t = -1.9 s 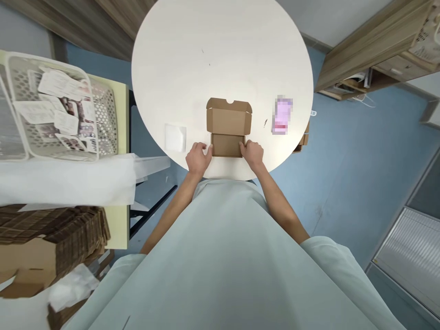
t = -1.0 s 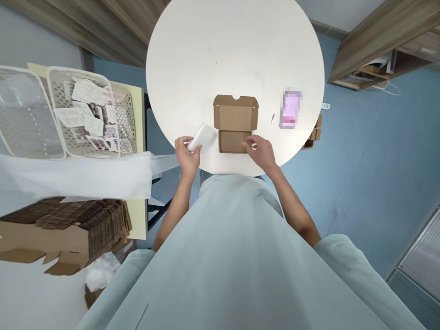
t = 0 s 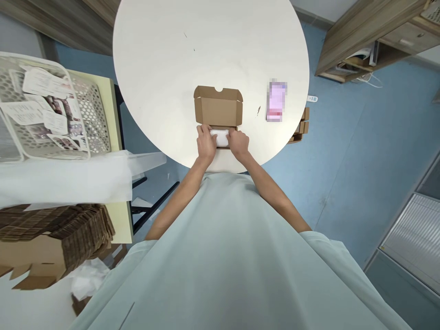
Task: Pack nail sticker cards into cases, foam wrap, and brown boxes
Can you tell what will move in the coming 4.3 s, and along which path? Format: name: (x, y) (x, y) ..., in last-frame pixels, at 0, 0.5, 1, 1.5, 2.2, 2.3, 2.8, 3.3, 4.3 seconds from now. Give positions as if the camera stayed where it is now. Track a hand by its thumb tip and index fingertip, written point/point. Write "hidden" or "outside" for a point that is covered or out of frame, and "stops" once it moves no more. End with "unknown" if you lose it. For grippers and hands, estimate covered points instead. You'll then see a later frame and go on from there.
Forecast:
brown cardboard mailer box: (219, 121) (219, 121) (219, 123) (224, 128) (227, 132) (227, 134) (227, 138) stops
left hand: (219, 131)/(213, 128) (207, 115)/(192, 105) (212, 106)/(193, 88) (215, 125)/(201, 108) (215, 149)/(210, 135) (214, 151)/(212, 139) (215, 153)/(216, 148) (213, 152)/(214, 148) (214, 144)/(214, 143)
right hand: (229, 135)/(228, 137) (235, 115)/(241, 110) (225, 107)/(238, 91) (236, 126)/(240, 105) (243, 146)/(246, 133) (243, 148)/(244, 136) (244, 152)/(243, 143) (244, 151)/(242, 147) (248, 140)/(245, 138)

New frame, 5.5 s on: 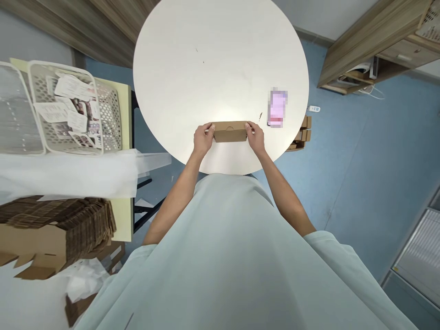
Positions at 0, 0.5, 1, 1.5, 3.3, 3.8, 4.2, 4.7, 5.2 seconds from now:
brown cardboard mailer box: (230, 131) (230, 144) (236, 163) (268, 186) (287, 134) (289, 135) (289, 135) hidden hidden
left hand: (215, 125)/(214, 124) (217, 149)/(214, 142) (226, 170)/(223, 164) (254, 191)/(251, 183) (282, 141)/(280, 138) (294, 159)/(294, 157) (278, 184)/(276, 176) (182, 228)/(183, 209) (112, 212)/(120, 194)
right hand: (247, 122)/(243, 121) (247, 147)/(245, 141) (249, 168)/(250, 164) (279, 196)/(280, 188) (292, 139)/(290, 139) (304, 150)/(302, 152) (297, 169)/(292, 164) (214, 204)/(215, 193) (160, 181)/(164, 176)

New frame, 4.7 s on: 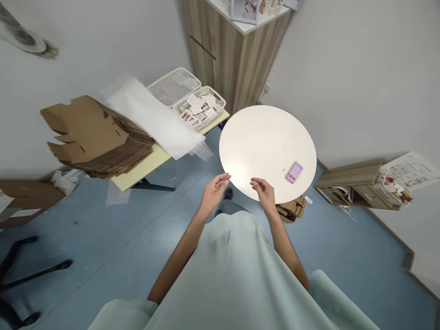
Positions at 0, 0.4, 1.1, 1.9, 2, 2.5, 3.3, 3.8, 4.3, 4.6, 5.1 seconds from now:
nail sticker card: hidden hidden hidden hidden hidden (224, 114) (237, 129) (235, 126) stops
left hand: (229, 180)/(229, 175) (208, 146)/(207, 145) (194, 114)/(195, 112) (196, 111)/(196, 113) (195, 109)/(194, 113) (221, 105)/(220, 114) (236, 119)/(239, 130) (234, 117)/(239, 125) (233, 124)/(234, 124) (230, 118)/(230, 122) (230, 117)/(237, 124)
right hand: (253, 181)/(251, 180) (235, 151)/(233, 153) (230, 128)/(230, 131) (220, 126)/(222, 132) (222, 124)/(223, 130) (236, 123)/(236, 129) (242, 132)/(238, 141) (238, 130)/(238, 138) (232, 133)/(230, 139) (237, 131)/(236, 139) (237, 131)/(236, 140)

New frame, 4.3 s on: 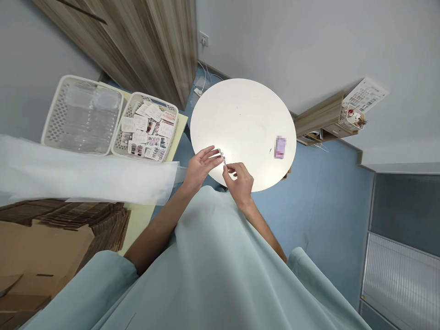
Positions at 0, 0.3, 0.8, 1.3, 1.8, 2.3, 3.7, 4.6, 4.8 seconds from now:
nail sticker card: (222, 157) (222, 157) (223, 160) (222, 159) (223, 156) (224, 157) (256, 162) (252, 161) (242, 161)
left hand: (224, 158)/(217, 147) (216, 153)/(211, 147) (217, 154)/(222, 148) (225, 158)/(225, 150) (222, 154)/(220, 148) (220, 156)/(217, 149) (254, 167)/(245, 148) (257, 170)/(245, 157) (245, 172)/(235, 157)
right hand: (226, 166)/(225, 169) (231, 162)/(231, 167) (231, 163)/(231, 169) (228, 164)/(228, 167) (225, 163)/(225, 166) (229, 160)/(230, 164) (263, 162)/(258, 160) (261, 168)/(256, 168) (250, 164)/(245, 167)

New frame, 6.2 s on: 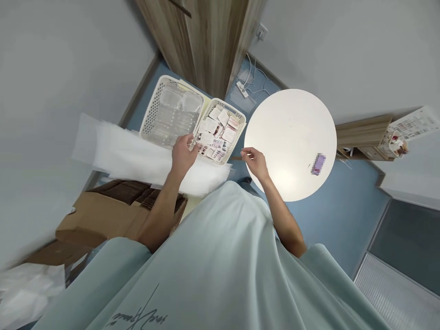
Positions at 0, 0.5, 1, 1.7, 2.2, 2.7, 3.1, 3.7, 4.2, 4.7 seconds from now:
clear plastic hinged case: hidden hidden hidden (262, 171) (295, 180) (301, 184) (296, 187) (289, 187) (287, 189) (281, 184)
left hand: (198, 144)/(195, 135) (183, 144)/(181, 133) (182, 143)/(181, 140) (270, 174)/(259, 164) (302, 182)/(291, 172) (310, 193)/(299, 171) (306, 197)/(294, 175) (298, 198)/(287, 177) (294, 198)/(283, 178) (284, 192)/(274, 174)
right hand: (241, 151)/(240, 152) (229, 150)/(229, 151) (236, 155)/(236, 155) (269, 174)/(266, 168) (297, 185)/(293, 177) (296, 193)/(298, 177) (299, 199)/(290, 181) (291, 199)/(282, 182) (295, 192)/(283, 185) (289, 183)/(280, 183)

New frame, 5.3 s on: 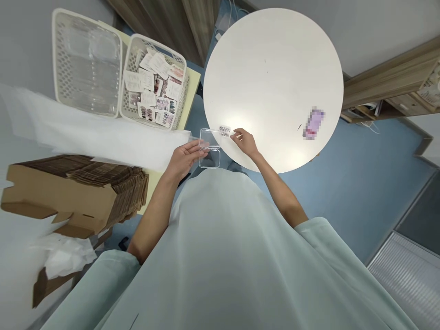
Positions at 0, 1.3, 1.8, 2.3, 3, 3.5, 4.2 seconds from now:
nail sticker card: (225, 131) (257, 135) (246, 150) (245, 150) (241, 152) (242, 142) (254, 149)
clear plastic hinged case: (210, 148) (233, 141) (248, 141) (249, 141) (246, 142) (243, 142) (254, 148)
left hand: (207, 152)/(204, 142) (230, 142)/(229, 133) (242, 140)/(243, 131) (244, 139)/(245, 130) (240, 140)/(242, 133) (236, 122)/(241, 128) (258, 142)/(257, 135)
right hand: (229, 134)/(231, 132) (263, 136)/(267, 136) (252, 149)/(253, 147) (252, 149)/(251, 146) (263, 120)/(256, 127) (252, 153)/(249, 146) (253, 147)/(256, 146)

